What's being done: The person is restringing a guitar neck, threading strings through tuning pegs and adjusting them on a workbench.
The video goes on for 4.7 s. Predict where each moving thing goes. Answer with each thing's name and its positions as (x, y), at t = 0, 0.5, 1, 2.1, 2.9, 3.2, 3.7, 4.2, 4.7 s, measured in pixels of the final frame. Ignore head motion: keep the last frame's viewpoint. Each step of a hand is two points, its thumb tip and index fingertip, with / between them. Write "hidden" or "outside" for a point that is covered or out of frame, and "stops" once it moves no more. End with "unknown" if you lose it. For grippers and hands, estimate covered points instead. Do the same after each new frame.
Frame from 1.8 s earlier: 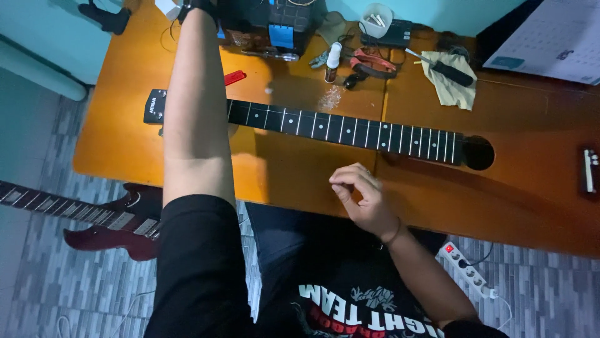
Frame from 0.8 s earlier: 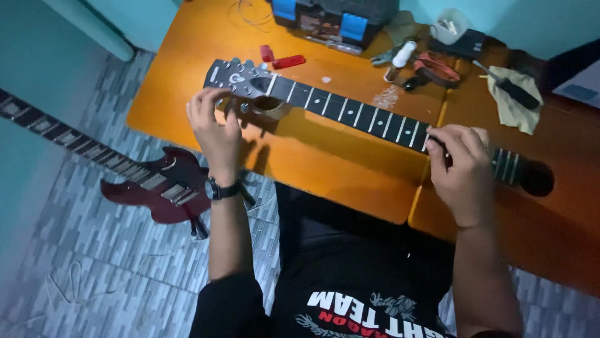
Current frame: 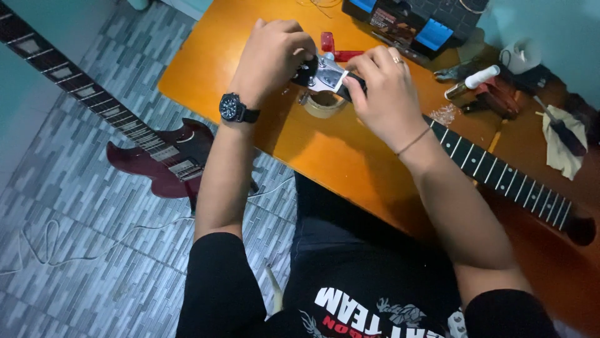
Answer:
black-handled screwdriver: (561, 131) (561, 131) (561, 131) (561, 131) (561, 131) (561, 131) (556, 124) outside outside
pale yellow cloth: (562, 148) (562, 148) (562, 148) (562, 148) (562, 148) (562, 148) (562, 148) (583, 137) (572, 133)
left hand: (309, 50)/(309, 57) (307, 38)/(313, 43) (291, 42)/(295, 43) (489, 205)/(494, 207) (586, 221)/outside (596, 196)/outside (580, 221)/(571, 212) (596, 242)/(587, 236) outside
right hand: (346, 80)/(349, 70) (325, 65)/(330, 60) (317, 58)/(319, 56) (516, 179)/(563, 120) (599, 219)/outside outside (574, 137)/(589, 140) outside unknown

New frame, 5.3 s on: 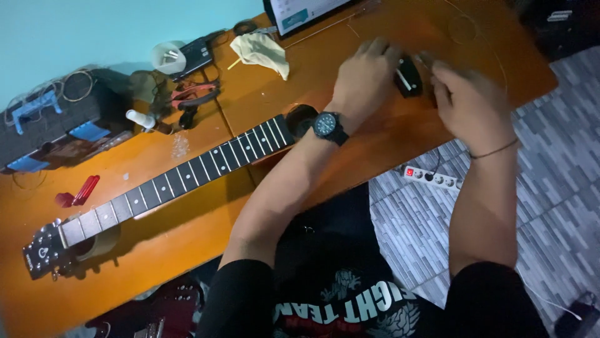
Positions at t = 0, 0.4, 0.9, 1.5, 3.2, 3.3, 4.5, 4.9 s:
black-handled screwdriver: (427, 62) (431, 82) (429, 83) hidden hidden hidden hidden (199, 128)
thin metal guitar string: (487, 47) (492, 44) (496, 50) (499, 50) hidden hidden (250, 72) (230, 100)
left hand: (390, 67)/(396, 55) (399, 55)/(397, 54) (408, 57)/(406, 57) (399, 57)/(410, 51) (118, 129)/(115, 129) (118, 131)/(116, 130) (161, 171)/(164, 169) (151, 226)/(161, 204)
right hand: (440, 85)/(434, 76) (447, 93)/(447, 93) (440, 92)/(444, 93) (437, 81)/(429, 86) (169, 62)/(173, 61) (164, 66)/(166, 64) (180, 137)/(119, 128) (174, 201)/(172, 197)

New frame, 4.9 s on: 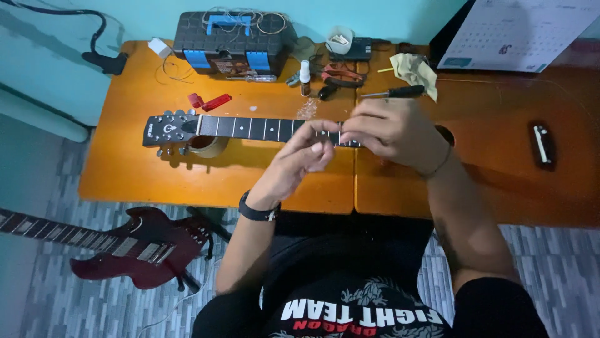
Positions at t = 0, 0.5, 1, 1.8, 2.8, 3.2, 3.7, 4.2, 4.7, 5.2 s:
thin metal guitar string: (469, 81) (379, 137) (344, 193) (352, 175) (354, 187) (353, 189) (348, 181) (349, 173) (350, 179) (350, 172)
left hand: (320, 144)/(335, 133) (286, 167)/(293, 179) (336, 195)/(343, 194) (328, 189)/(344, 188) (347, 198)/(351, 198) (349, 198)/(358, 199) (344, 186)/(351, 183) (335, 175)/(341, 174) (346, 172)/(349, 186) (333, 168)/(340, 179)
right hand: (346, 136)/(340, 134) (357, 159)/(351, 150) (353, 204)/(344, 200) (353, 190)/(359, 189) (359, 205)/(357, 204) (365, 179)/(353, 170) (358, 175)/(355, 180) (364, 167)/(357, 169) (353, 170)/(351, 180) (379, 167)/(375, 171)

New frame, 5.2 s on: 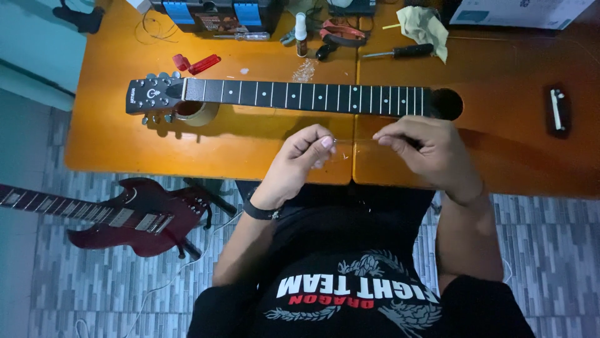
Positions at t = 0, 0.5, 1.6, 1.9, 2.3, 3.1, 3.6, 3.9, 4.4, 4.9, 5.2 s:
thin metal guitar string: (347, 141) (323, 126) (345, 140) (349, 156) (340, 152) (336, 148) (350, 145) (350, 163) (340, 160) stops
left hand: (329, 136)/(336, 148) (308, 119)/(317, 124) (333, 136)/(343, 140) (339, 157)/(345, 167) (324, 146)/(332, 149) (313, 153)/(319, 163) (339, 154)/(346, 154) (347, 169)/(351, 177) (333, 162)/(342, 170) (334, 159)/(345, 167) (330, 152)/(341, 160)
right hand: (379, 135)/(374, 140) (363, 134)/(362, 137) (365, 144)/(358, 148) (369, 147)/(359, 154) (372, 146)/(355, 146) (355, 145)/(350, 131) (356, 161)/(355, 164) (358, 151)/(353, 154) (358, 153)/(343, 147) (346, 161)/(338, 143) (351, 158)/(347, 137)

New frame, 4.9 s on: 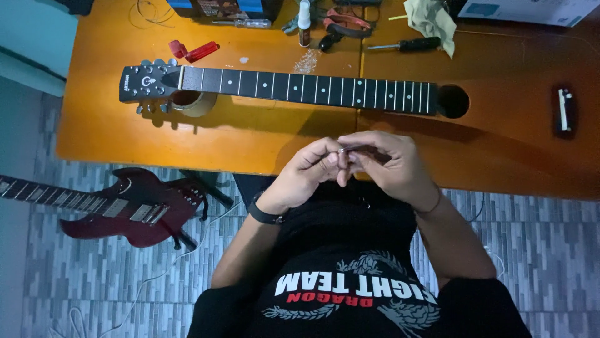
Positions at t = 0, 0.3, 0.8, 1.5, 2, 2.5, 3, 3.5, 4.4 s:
thin metal guitar string: (345, 153) (344, 155) (348, 148) (350, 146) (341, 139) (344, 141) (350, 142) (350, 141) (346, 137)
left hand: (337, 154)/(348, 162) (333, 147)/(345, 155) (337, 140)/(347, 150) (344, 138)/(355, 148) (331, 134)/(341, 137) (335, 135)/(345, 140) (333, 136)/(343, 141) (334, 135)/(343, 138) (349, 151)/(342, 151)
right hand: (350, 156)/(342, 137) (355, 153)/(352, 131) (357, 161)/(359, 132) (353, 150)/(360, 134) (348, 146)/(354, 129) (347, 147)/(350, 135) (381, 120)/(376, 121) (363, 138)/(365, 130) (361, 128)/(361, 130)

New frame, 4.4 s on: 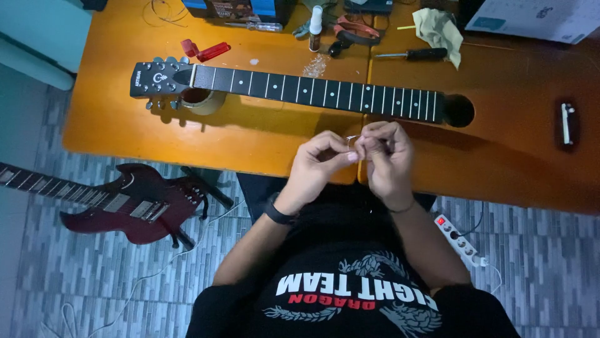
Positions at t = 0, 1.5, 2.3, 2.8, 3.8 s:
thin metal guitar string: (355, 143) (319, 144) hidden hidden hidden
left hand: (358, 156)/(351, 156) (314, 148)/(314, 142) outside outside (162, 60)/(157, 55)
right hand: (370, 134)/(370, 136) (331, 143)/(329, 145) (328, 150)/(321, 146) (325, 154)/(320, 150) (322, 98)/(320, 83)

